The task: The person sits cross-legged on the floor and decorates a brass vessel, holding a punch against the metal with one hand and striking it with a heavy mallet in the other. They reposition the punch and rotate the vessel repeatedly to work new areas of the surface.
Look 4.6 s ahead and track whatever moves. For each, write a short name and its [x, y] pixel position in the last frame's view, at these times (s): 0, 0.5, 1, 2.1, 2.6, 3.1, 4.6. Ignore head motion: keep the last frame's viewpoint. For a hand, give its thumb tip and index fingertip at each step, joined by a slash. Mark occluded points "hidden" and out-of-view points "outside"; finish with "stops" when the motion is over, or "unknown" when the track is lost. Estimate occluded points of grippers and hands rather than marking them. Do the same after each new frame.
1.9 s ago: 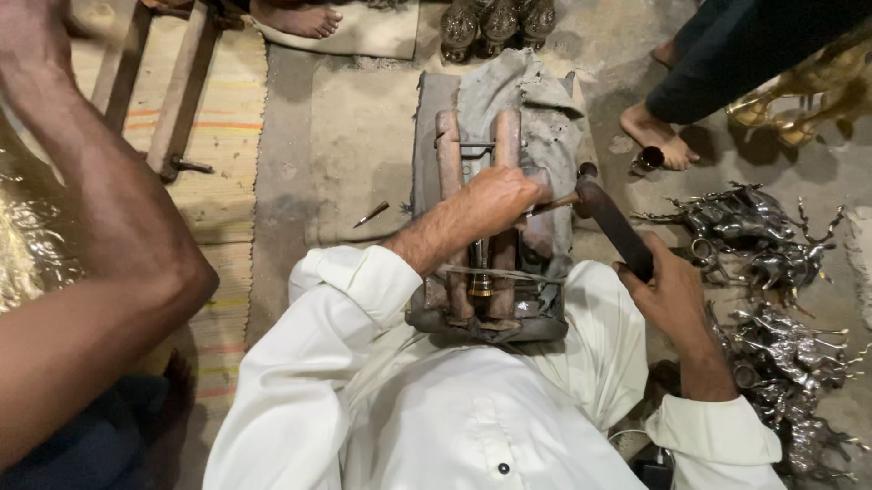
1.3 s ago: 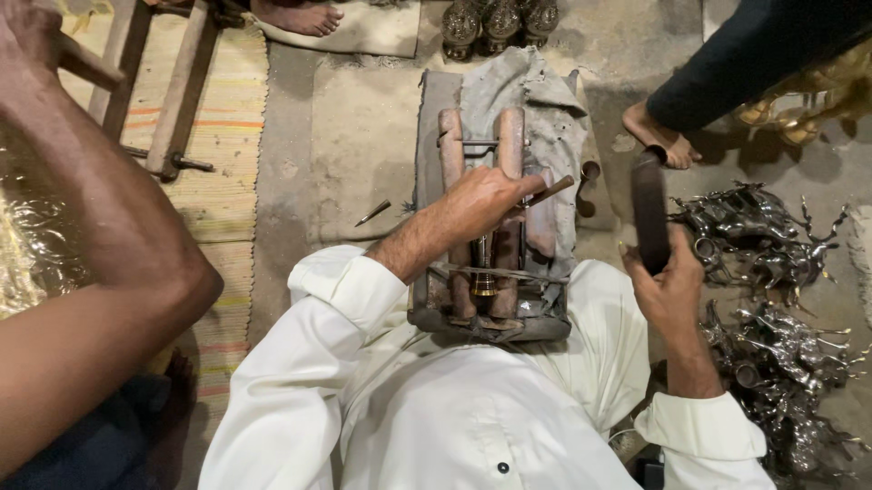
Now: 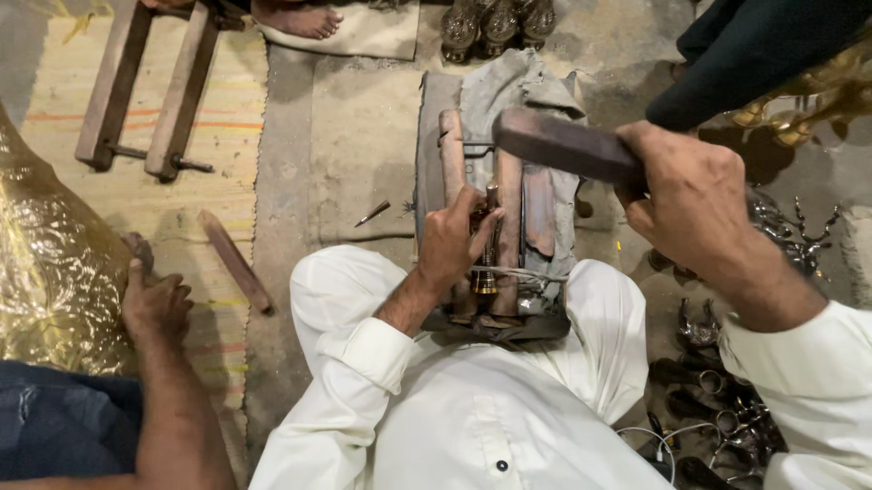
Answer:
dark wooden bar mallet: [613, 159] [636, 191] [673, 224] [619, 168] [584, 132] [569, 138] [632, 188]
slim metal punch: [490, 214] [505, 202] [527, 208] [493, 197] [471, 196] [465, 210] [479, 224]
left hand: [501, 213]/[481, 203] [502, 213]/[504, 188] [508, 217]/[526, 199] [497, 207]/[494, 183] [487, 208]/[472, 196] [488, 215]/[469, 205] [494, 217]/[481, 204]
right hand: [624, 178]/[609, 144] [638, 215]/[638, 169] [651, 248]/[656, 206] [621, 177]/[599, 136] [574, 142]/[555, 114] [558, 145]/[533, 119] [610, 194]/[595, 163]

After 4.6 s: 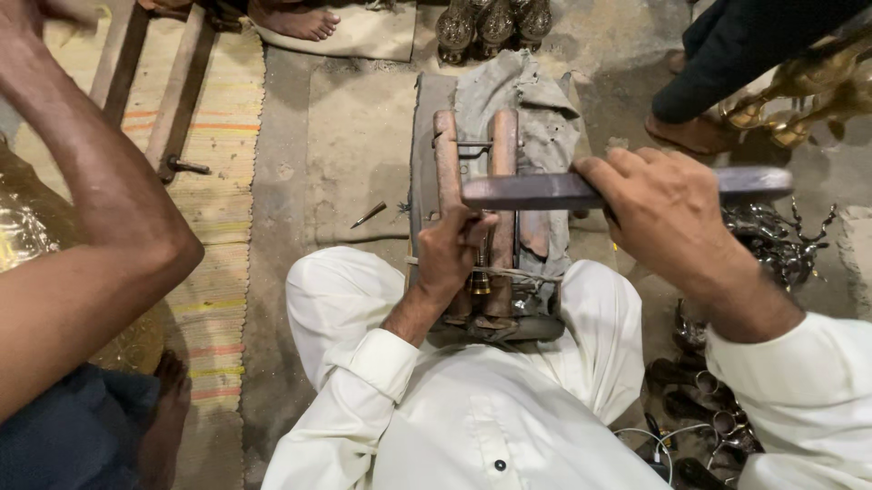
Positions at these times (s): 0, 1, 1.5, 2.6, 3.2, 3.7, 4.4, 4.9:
dark wooden bar mallet: [627, 188] [649, 227] [642, 238] [591, 132] [557, 131] [566, 179] [655, 193] [648, 197]
slim metal punch: [476, 225] [520, 209] [506, 203] [455, 207] [455, 216] [444, 197] [499, 205] [499, 209]
left hand: [490, 218]/[477, 205] [493, 215]/[522, 196] [500, 217]/[515, 189] [473, 206]/[456, 197] [479, 214]/[461, 209] [468, 201]/[454, 180] [497, 219]/[504, 192] [490, 223]/[507, 192]
right hand: [605, 194]/[589, 164] [641, 246]/[643, 209] [635, 252]/[643, 222] [557, 131]/[536, 118] [521, 143]/[511, 125] [572, 209]/[565, 167] [651, 218]/[633, 172] [645, 225]/[643, 178]

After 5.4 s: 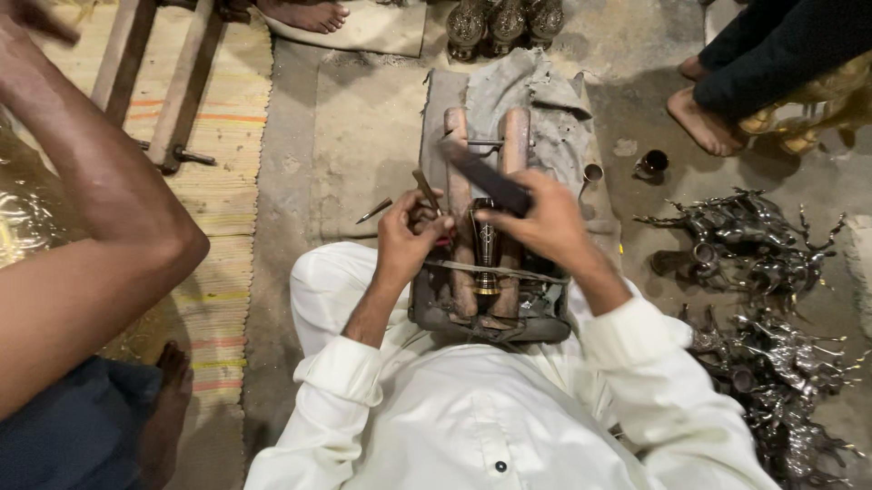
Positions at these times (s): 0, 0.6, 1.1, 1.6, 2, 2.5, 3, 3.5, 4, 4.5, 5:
dark wooden bar mallet: [510, 195] [570, 201] [638, 225] [637, 180] [643, 192] [661, 209] [655, 216] [652, 199] [623, 145] [635, 153] [648, 161]
slim metal punch: [432, 201] [493, 193] [523, 202] [501, 204] [493, 212] [522, 204] [524, 208] [501, 208] [479, 203] [480, 207] [495, 206]
left hand: [451, 219]/[442, 194] [506, 212]/[502, 181] [504, 215]/[522, 186] [503, 213]/[495, 194] [504, 217]/[491, 198] [506, 210]/[526, 188] [508, 220]/[524, 199] [499, 216]/[503, 191] [498, 212]/[476, 200] [497, 217]/[476, 204] [505, 218]/[489, 198]
right hand: [484, 219]/[505, 189] [548, 224]/[543, 202] [634, 243]/[640, 196] [636, 207]/[633, 169] [641, 201]/[632, 166] [656, 229]/[660, 185] [640, 244]/[645, 205] [643, 212]/[643, 170] [608, 150]/[599, 130] [614, 162]/[602, 135] [647, 180]/[638, 161]

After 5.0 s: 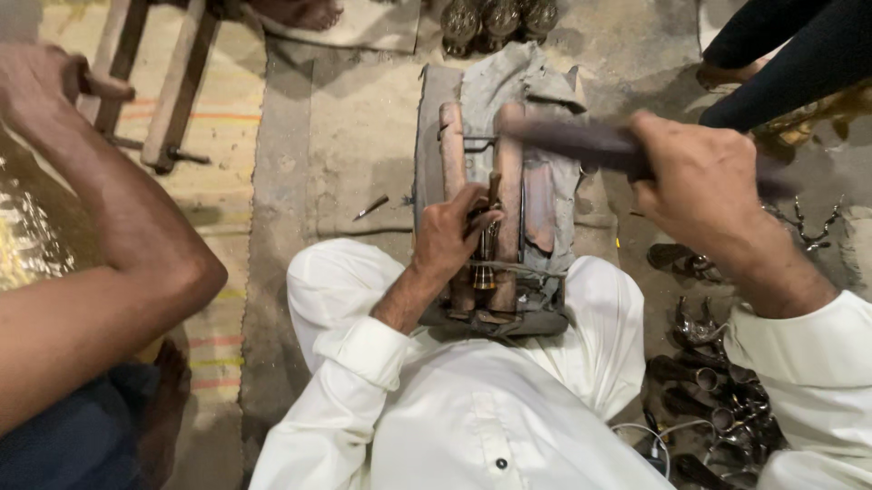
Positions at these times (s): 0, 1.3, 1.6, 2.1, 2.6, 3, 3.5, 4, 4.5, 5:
dark wooden bar mallet: [643, 155] [635, 165] [629, 147] [582, 150] [538, 173] [495, 196] [589, 238] [622, 290] [631, 289] [603, 244]
slim metal punch: [492, 201] [484, 202] [469, 205] [454, 221] [429, 207] [419, 221] [508, 217] [522, 230] [508, 226] [467, 210]
left hand: [502, 213]/[485, 194] [490, 216]/[484, 192] [485, 216]/[471, 202] [482, 221]/[465, 216] [453, 214]/[439, 199] [440, 231]/[428, 216] [508, 233]/[522, 205] [498, 227]/[524, 218] [491, 226]/[520, 217] [483, 223]/[470, 205]
right hand: [642, 173]/[633, 155] [634, 184]/[631, 146] [599, 148]/[579, 132] [540, 154]/[520, 121] [543, 194]/[540, 164] [473, 219]/[489, 190] [571, 256]/[569, 234] [605, 284]/[632, 266] [619, 306]/[627, 266] [597, 253]/[597, 216]

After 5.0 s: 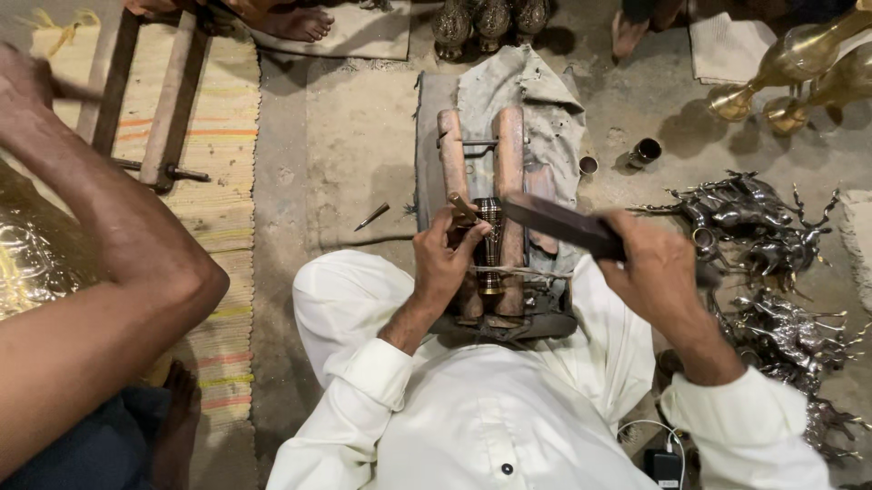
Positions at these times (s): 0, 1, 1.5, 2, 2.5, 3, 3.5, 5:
dark wooden bar mallet: [606, 241] [660, 236] [662, 254] [653, 272] [642, 287] [605, 290] [617, 298] [589, 202]
slim metal punch: [469, 214] [514, 218] [510, 228] [512, 239] [508, 247] [488, 196] [529, 238] [475, 226]
left hand: [485, 226]/[472, 209] [503, 231]/[513, 210] [500, 237]/[515, 220] [498, 239]/[523, 229] [490, 246]/[518, 242] [495, 215]/[494, 187] [503, 232]/[531, 224] [492, 235]/[480, 216]
right hand: [601, 251]/[599, 214] [647, 248]/[645, 206] [648, 258]/[663, 224] [653, 287]/[644, 245] [640, 297]/[640, 262] [585, 315]/[591, 294] [595, 303]/[618, 285] [591, 202]/[587, 172]

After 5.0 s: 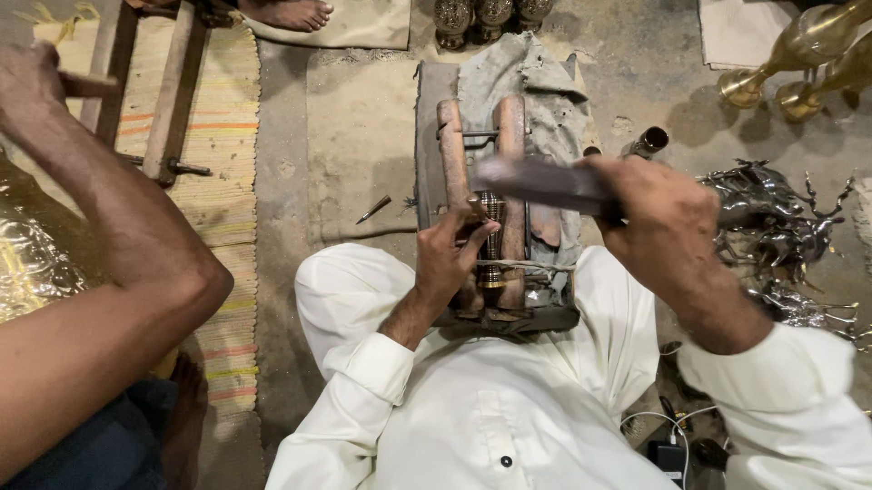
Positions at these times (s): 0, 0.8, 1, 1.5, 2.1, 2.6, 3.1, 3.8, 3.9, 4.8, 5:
dark wooden bar mallet: [593, 193] [661, 238] [654, 252] [655, 276] [658, 265] [646, 253] [660, 208] [604, 195] [603, 194] [664, 195] [662, 208]
slim metal punch: [477, 218] [517, 219] [514, 232] [514, 233] [531, 220] [528, 220] [497, 217] [475, 215] [475, 231] [503, 218] [514, 213]
left hand: [494, 227]/[483, 208] [506, 230]/[524, 209] [498, 235]/[529, 218] [499, 239]/[527, 227] [510, 224]/[533, 209] [507, 226]/[528, 209] [499, 227]/[497, 199] [491, 226]/[476, 212] [495, 230]/[481, 214] [501, 224]/[508, 202] [508, 225]/[517, 202]
right hand: [594, 194]/[590, 163] [651, 252]/[650, 207] [658, 267]/[650, 223] [645, 295]/[647, 250] [625, 270]/[646, 246] [640, 264]/[646, 222] [634, 215]/[656, 182] [603, 193]/[595, 166] [593, 184]/[589, 163] [656, 216]/[640, 167] [655, 226]/[649, 182]

